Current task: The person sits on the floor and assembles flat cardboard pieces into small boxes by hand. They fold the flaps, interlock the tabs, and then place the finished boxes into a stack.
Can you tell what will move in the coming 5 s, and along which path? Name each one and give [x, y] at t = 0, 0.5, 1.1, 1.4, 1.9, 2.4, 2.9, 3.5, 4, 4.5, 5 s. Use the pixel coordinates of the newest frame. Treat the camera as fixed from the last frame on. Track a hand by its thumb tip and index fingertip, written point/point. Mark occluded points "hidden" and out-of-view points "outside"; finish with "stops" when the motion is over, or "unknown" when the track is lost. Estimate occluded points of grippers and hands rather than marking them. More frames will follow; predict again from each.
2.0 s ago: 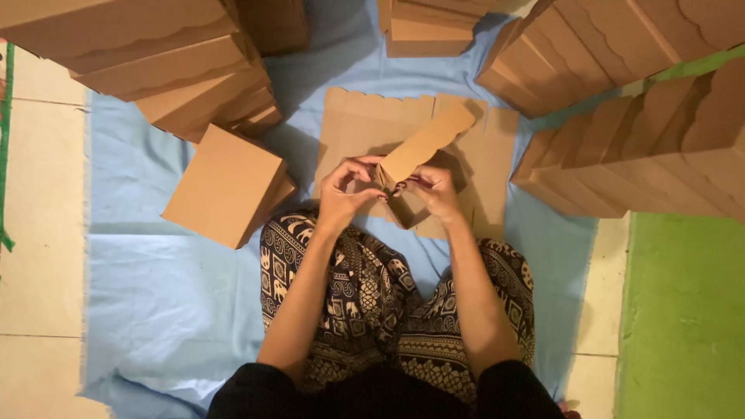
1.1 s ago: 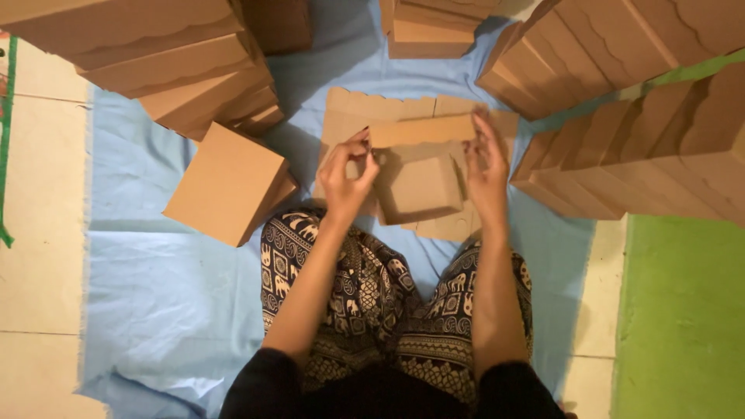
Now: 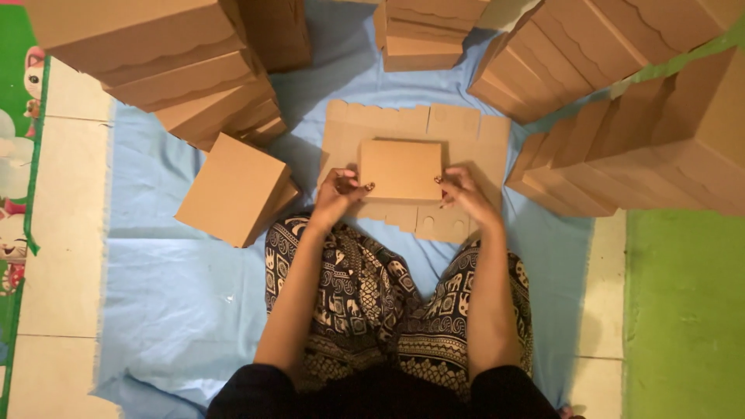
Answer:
small brown cardboard box: [400, 171] [401, 173] [326, 175] [220, 194] [207, 208] stops
scalloped cardboard box blank: [414, 170] [414, 170] [414, 170] [414, 170] [413, 175] [418, 172] [421, 176] [419, 176] [416, 174] [418, 172] [432, 171]
left hand: [369, 187]/[355, 175] [371, 190]/[361, 173] [341, 162]/[348, 161] [355, 168]/[343, 163] [365, 183]/[341, 161] [344, 169]/[338, 168] [340, 162]/[352, 160] [337, 158]/[357, 155] [337, 167]/[332, 164] [345, 167]/[340, 163] [351, 157]/[371, 145]
right hand: [441, 180]/[447, 169] [442, 188]/[436, 173] [379, 177]/[392, 148] [246, 182]/[267, 158] [434, 185]/[443, 178] [410, 196]/[424, 171] [353, 229]/[374, 171] [352, 223]/[363, 178] [353, 221]/[356, 208] [351, 222]/[351, 215] [397, 187]/[401, 182]

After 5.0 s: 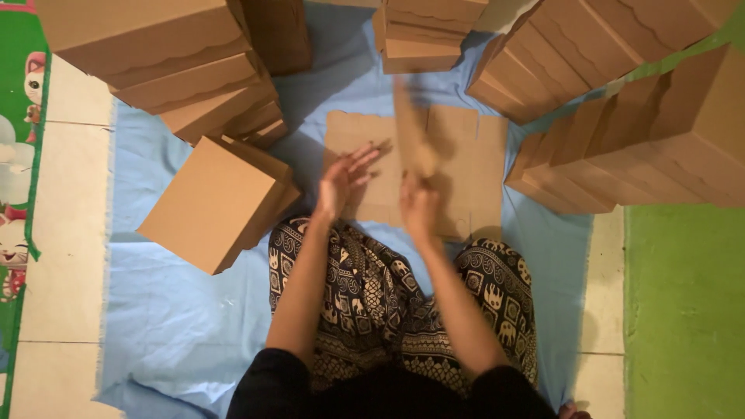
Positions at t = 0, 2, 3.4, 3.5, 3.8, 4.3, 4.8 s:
scalloped cardboard box blank: [433, 166] [418, 168] [402, 154] [401, 133] [454, 115] [395, 140] [386, 137]
left hand: [353, 154]/[372, 142] [409, 226]/[397, 217] [362, 202]/[364, 186] [373, 201]/[373, 179] [392, 142]/[384, 117] [449, 227]/[436, 217] [421, 211]/[415, 210]
right hand: [398, 183]/[402, 179] [436, 201]/[439, 184] [478, 176]/[493, 167] [478, 178]/[493, 167] [469, 189]/[478, 179] [441, 201]/[449, 205] [446, 195]/[447, 196]

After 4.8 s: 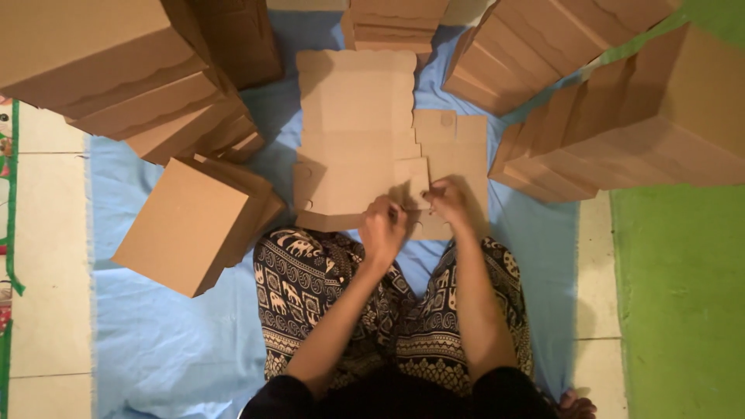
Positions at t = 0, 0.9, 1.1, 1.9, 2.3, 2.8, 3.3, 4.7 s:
scalloped cardboard box blank: [360, 141] [358, 140] [357, 139] [355, 138] [353, 137] [391, 127] [402, 135] [409, 136]
left hand: [402, 212]/[396, 211] [407, 205]/[404, 195] [406, 204]/[405, 195] [405, 203]/[404, 193] [410, 217]/[408, 199] [327, 203]/[325, 193] [352, 204]/[339, 197] [369, 209]/[362, 199]
right hand: [427, 193]/[428, 193] [422, 197]/[423, 190] [420, 197]/[421, 191] [420, 198]/[420, 190] [402, 194]/[413, 177] [439, 183]/[440, 172] [394, 218]/[396, 203] [393, 197]/[393, 192]

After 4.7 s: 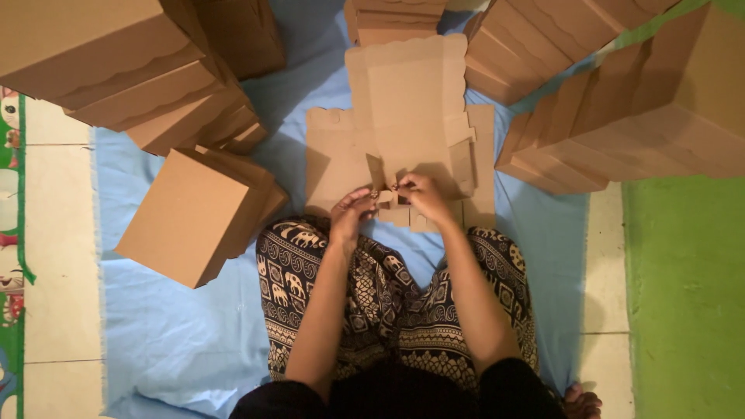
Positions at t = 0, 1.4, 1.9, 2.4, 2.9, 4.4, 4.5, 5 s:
scalloped cardboard box blank: [414, 126] [415, 122] [414, 129] [391, 144] [392, 143] [379, 150] stops
left hand: [373, 201]/[367, 190] [393, 198]/[379, 189] [376, 201]/[367, 180] [360, 199]/[347, 179] [423, 136]/[424, 119] [405, 187]/[409, 182] [405, 188]/[410, 182] [413, 194]/[411, 186]
right hand: [399, 189]/[398, 184] [397, 185]/[402, 181] [451, 152]/[480, 146] [419, 162]/[441, 134] [419, 169]/[435, 145] [424, 175]/[430, 173] [425, 178]/[431, 175] [427, 181]/[431, 177]

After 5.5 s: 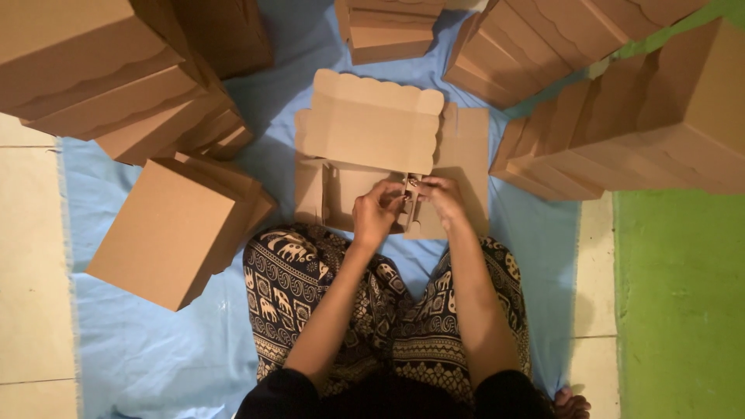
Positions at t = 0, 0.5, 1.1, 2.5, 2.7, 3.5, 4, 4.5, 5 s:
scalloped cardboard box blank: [372, 154] [373, 153] [374, 158] [424, 160] [426, 152] [402, 149] stops
left hand: [404, 199]/[404, 188] [403, 198]/[403, 188] [355, 184]/[335, 162] [375, 192]/[377, 168] [374, 193]/[359, 170] [364, 181]/[361, 182] [362, 182]/[362, 180] [362, 182]/[360, 180] [367, 186]/[363, 181]
right hand: [416, 186]/[421, 181] [421, 190]/[424, 182] [420, 176]/[417, 167] [414, 162]/[423, 145] [410, 162]/[410, 154] [381, 178]/[382, 170] [384, 178]/[386, 172] [383, 181]/[385, 173] [376, 185]/[382, 171]

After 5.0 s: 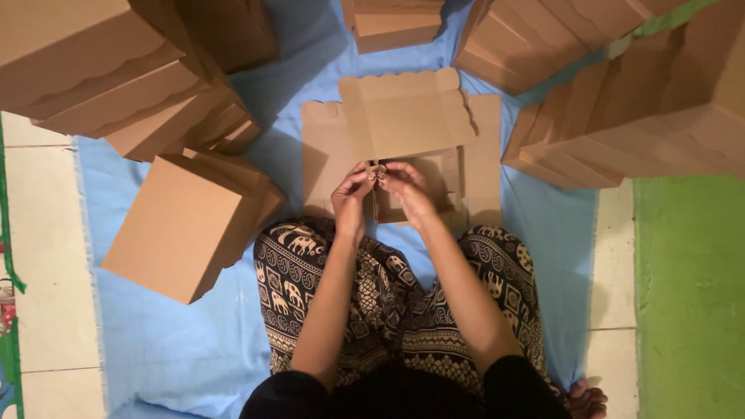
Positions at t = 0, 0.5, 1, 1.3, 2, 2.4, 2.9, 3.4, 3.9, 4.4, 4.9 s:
scalloped cardboard box blank: [410, 144] [408, 142] [408, 142] [404, 144] [407, 143] [393, 151] [376, 153] [363, 158] stops
left hand: [374, 179]/[369, 174] [369, 177]/[368, 174] [356, 168]/[362, 171] [375, 176]/[361, 156] [352, 165]/[350, 151] [372, 176]/[362, 176] [424, 179]/[413, 185] [407, 181]/[409, 172] [405, 183]/[414, 173] stops
right hand: [383, 177]/[389, 163] [381, 179]/[385, 163] [373, 179]/[383, 163] [443, 154]/[445, 139] [479, 142]/[492, 131] [461, 145]/[468, 138] [449, 159]/[449, 156] [437, 164]/[439, 163] [430, 169]/[433, 169] stops

